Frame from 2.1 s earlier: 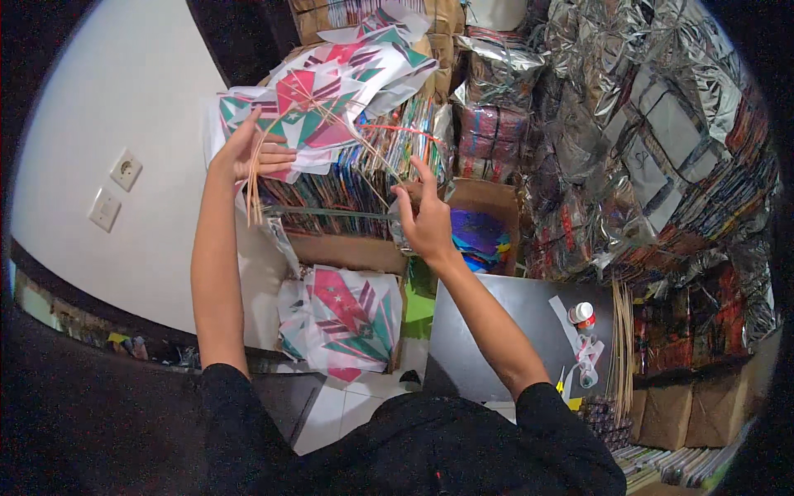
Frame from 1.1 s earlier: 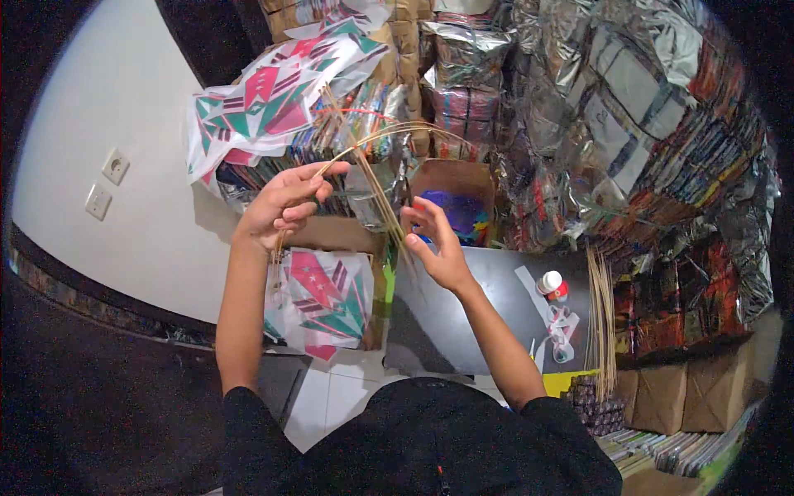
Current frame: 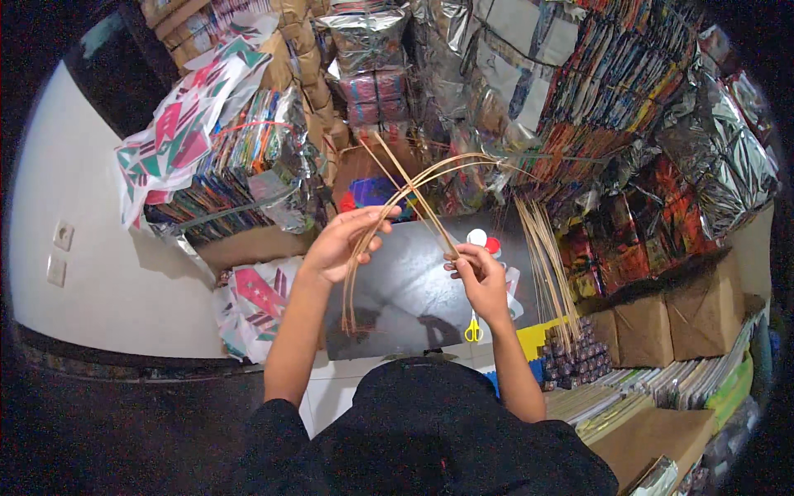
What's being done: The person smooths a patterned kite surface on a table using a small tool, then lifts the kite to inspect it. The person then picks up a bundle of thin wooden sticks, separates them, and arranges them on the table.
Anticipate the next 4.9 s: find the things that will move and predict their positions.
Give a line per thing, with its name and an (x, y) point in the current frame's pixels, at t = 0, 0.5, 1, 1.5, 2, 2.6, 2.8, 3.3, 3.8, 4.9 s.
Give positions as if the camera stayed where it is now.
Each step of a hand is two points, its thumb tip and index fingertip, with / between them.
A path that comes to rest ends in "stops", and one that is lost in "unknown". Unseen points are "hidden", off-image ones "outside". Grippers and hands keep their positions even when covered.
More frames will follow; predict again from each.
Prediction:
bamboo kite frame: (411, 186) (419, 196) (425, 207) (430, 219) (405, 213) (374, 198) (381, 200) (368, 198) (346, 195) (361, 202)
bamboo kite frame: hidden hidden hidden hidden (475, 232) (526, 214) (526, 219) (506, 226) (565, 201) (532, 216)
left hand: (375, 212)/(394, 208) (378, 227)/(395, 225) (392, 232)/(406, 230) (409, 247)/(422, 243) (387, 241)/(398, 237) (359, 230)/(371, 220) (367, 231)/(379, 222) (359, 222)/(372, 209) (337, 227)/(348, 212) (352, 240)/(360, 226)
right hand: (459, 260)/(456, 246) (476, 270)/(476, 255) (451, 269)/(465, 242) (436, 247)/(458, 215) (471, 237)/(505, 211) (525, 225)/(568, 207) (509, 230)/(554, 206) (494, 242)/(539, 210) (559, 218)/(596, 198) (535, 221)/(554, 214)

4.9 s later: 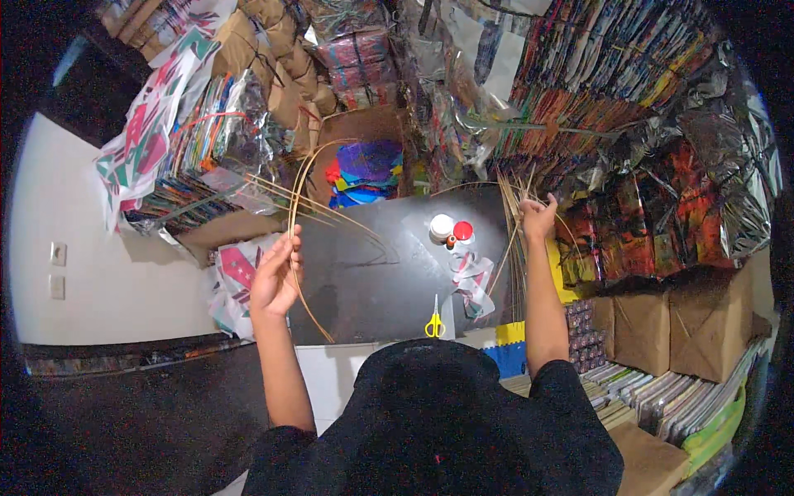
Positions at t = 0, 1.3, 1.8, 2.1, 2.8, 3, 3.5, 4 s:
bamboo kite frame: (295, 198) (264, 211) (277, 205) (282, 209) (307, 211) (311, 207) (311, 205) (319, 200)
bamboo kite frame: (525, 195) (534, 186) (592, 211) (553, 212) (530, 223) (530, 224) (530, 228) (517, 261)
left hand: (285, 241)/(297, 223) (256, 252)/(268, 233) (267, 250)/(278, 230) (274, 254)/(286, 234) (294, 257)/(307, 239) (298, 252)/(312, 236) (297, 248)/(311, 231) (304, 245)/(320, 228)
right hand: (527, 202)/(552, 194) (533, 189)/(558, 183) (585, 212)/(613, 212) (553, 217)/(579, 210) (528, 229)/(546, 214) (528, 232)/(545, 215) (530, 235)/(536, 228) (491, 215)/(494, 199)

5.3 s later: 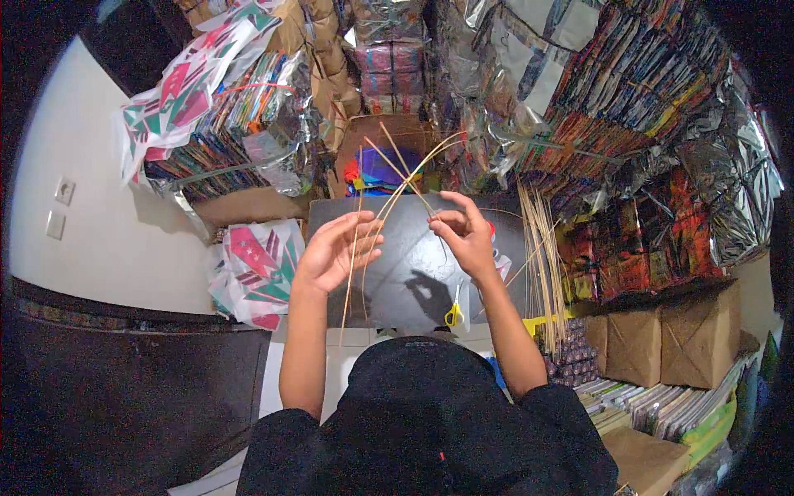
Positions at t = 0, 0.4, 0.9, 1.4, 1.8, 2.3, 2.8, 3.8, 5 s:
bamboo kite frame: (360, 198) (340, 201) (331, 198) (336, 198) (330, 204) (326, 195) (329, 240) (376, 294) (389, 303)
pair of bamboo kite frames: (408, 181) (520, 149) (595, 201) (559, 226) (541, 230) (552, 231) (545, 233) stops
left hand: (348, 215)/(369, 215) (332, 222)/(347, 215) (325, 225)/(338, 214) (328, 229)/(341, 219) (324, 234)/(338, 224) (326, 228)/(338, 213) (355, 252)/(356, 244) (330, 302)/(334, 285) (320, 297)/(292, 266)
right hand: (434, 225)/(443, 194) (515, 212)/(533, 186) (580, 236)/(595, 230) (548, 243)/(561, 239) (533, 242)/(545, 242) (545, 233)/(552, 229) (451, 262)/(457, 251) (450, 269)/(466, 262) (456, 268)/(470, 230)

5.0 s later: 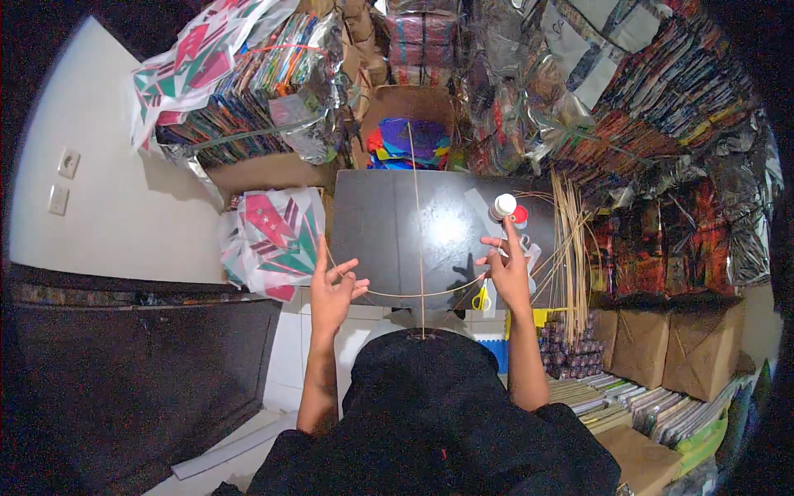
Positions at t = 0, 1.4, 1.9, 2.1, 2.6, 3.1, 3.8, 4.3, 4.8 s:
left hand: (349, 275)/(319, 241) (356, 274)/(343, 232) (348, 260)/(340, 229) (346, 261)/(339, 229) (344, 265)/(339, 232) (346, 267)/(342, 233) (347, 268)/(344, 234) (349, 264)/(349, 233) (342, 252)/(327, 233)
right hand: (491, 253)/(508, 215) (493, 257)/(495, 218) (493, 258)/(496, 218) (491, 259)/(497, 218) (488, 255)/(500, 216) (490, 259)/(500, 219) (494, 264)/(494, 227) (497, 262)/(495, 226) (503, 256)/(521, 222)

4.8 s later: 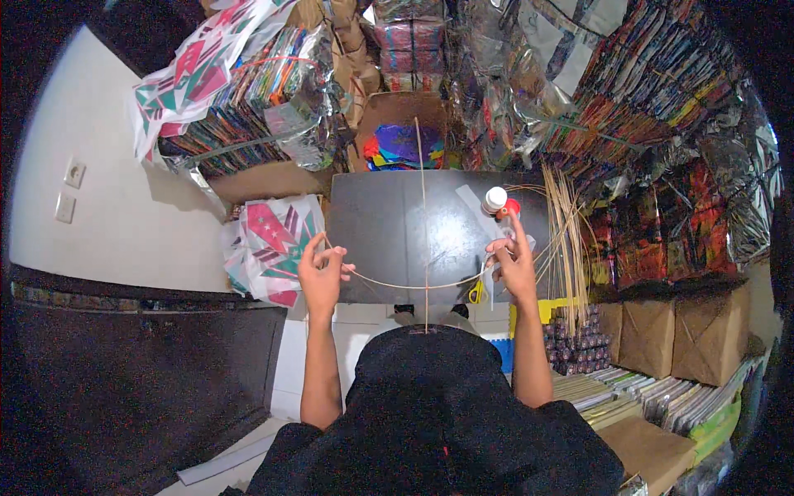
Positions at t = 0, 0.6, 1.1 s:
left hand: (337, 248)/(323, 232) (342, 256)/(328, 245) (342, 233)/(330, 216)
right hand: (495, 247)/(511, 213) (442, 271)/(450, 249) (438, 275)/(440, 256)

